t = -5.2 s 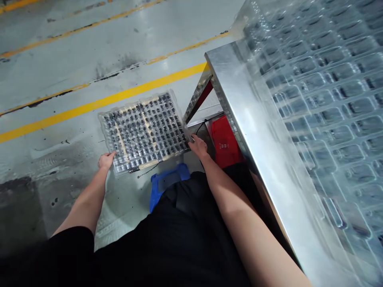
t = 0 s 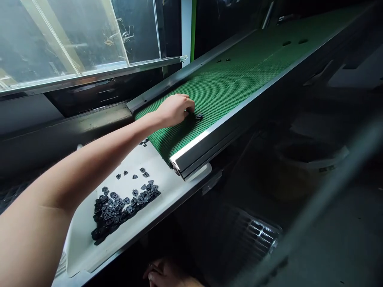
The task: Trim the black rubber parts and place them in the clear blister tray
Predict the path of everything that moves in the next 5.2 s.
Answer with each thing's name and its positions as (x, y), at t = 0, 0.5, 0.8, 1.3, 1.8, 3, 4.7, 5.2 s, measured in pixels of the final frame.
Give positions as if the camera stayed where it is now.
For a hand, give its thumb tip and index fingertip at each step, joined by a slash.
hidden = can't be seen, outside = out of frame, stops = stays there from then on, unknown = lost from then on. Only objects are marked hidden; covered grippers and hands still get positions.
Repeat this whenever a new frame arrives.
small trimming knife: hidden hidden (159, 268) (160, 267) hidden (41, 190) (28, 162) (45, 168)
round black rubber part: (199, 117) hidden hidden hidden hidden (29, 220) (71, 182) (70, 183)
left hand: (186, 114)/(191, 115) (197, 120)/(201, 120) (192, 121)/(202, 121) (189, 122)/(193, 121) (130, 136)/(130, 132) (25, 226)/(36, 209) (66, 181)/(76, 180) (66, 184)/(75, 181)
right hand: (150, 277)/(141, 279) (144, 275)/(150, 285) (144, 276)/outside (145, 276)/(154, 286) (145, 271)/(146, 274) (22, 217)/(34, 197) (44, 156)/(14, 155) unknown

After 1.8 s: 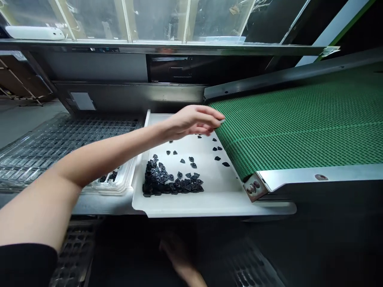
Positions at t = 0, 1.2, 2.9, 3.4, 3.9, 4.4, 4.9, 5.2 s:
small trimming knife: hidden (158, 139) (156, 111) (158, 121) (160, 129) (159, 134) (159, 136) (165, 133)
round black rubber part: hidden (124, 152) (153, 139) (152, 139) (151, 139) (148, 135) (148, 137) (150, 132)
left hand: (223, 124)/(224, 119) (122, 155)/(127, 146) (150, 136)/(155, 139) (149, 138)/(153, 140) (149, 138)/(152, 139) (146, 133)/(151, 134) (147, 134)/(152, 144) (147, 143)/(153, 131)
right hand: (160, 235)/(157, 236) (134, 151)/(138, 139) (163, 110)/(146, 99) unknown

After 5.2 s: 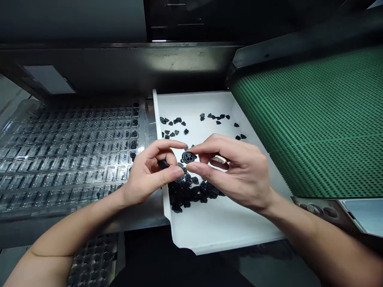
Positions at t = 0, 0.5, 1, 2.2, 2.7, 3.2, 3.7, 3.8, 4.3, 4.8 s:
small trimming knife: (218, 161) (212, 160) (207, 159) (197, 157) (197, 157) (198, 155) (197, 150) (200, 155) (203, 155) (194, 162)
round black rubber part: (189, 157) (183, 157) (181, 156) (174, 150) (174, 152) (175, 151) (176, 151) (177, 154) (172, 155) hidden
left hand: (182, 171)/(185, 146) (181, 158)/(184, 147) (181, 158)/(188, 147) (172, 147)/(180, 144) (172, 147)/(181, 144) (174, 146)/(180, 146) (174, 146)/(182, 145) (178, 150)/(186, 149) (173, 147)/(182, 152) (110, 177)/(111, 178)
right hand: (188, 164)/(188, 158) (180, 165)/(188, 159) (179, 163)/(190, 162) (188, 156)/(181, 139) (187, 157)/(182, 139) (188, 155)/(181, 140) (191, 153)/(183, 140) (186, 159)/(182, 140) (190, 153)/(183, 138) (185, 161)/(175, 150)

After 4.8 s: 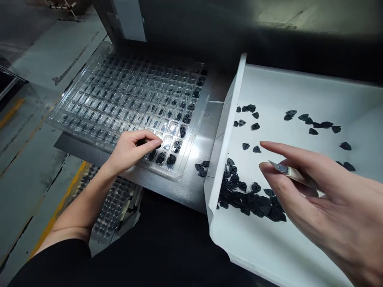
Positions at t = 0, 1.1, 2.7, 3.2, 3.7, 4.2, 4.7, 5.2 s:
small trimming knife: (293, 174) (296, 181) (307, 196) (354, 193) hidden (376, 215) (289, 185) (278, 179)
round black rubber part: hidden hidden (267, 173) (262, 173) (261, 170) (259, 172) (257, 170) (252, 168)
left hand: (162, 141)/(160, 143) (191, 73)/(188, 74) (279, 145)/(304, 151) (265, 173)/(280, 160) (260, 167)/(271, 165) (258, 169)/(267, 162) (254, 169)/(262, 160) (248, 165)/(257, 158)
right hand: (270, 165)/(262, 145) (280, 171)/(272, 154) (272, 174)/(263, 169) (291, 177)/(286, 157) unknown

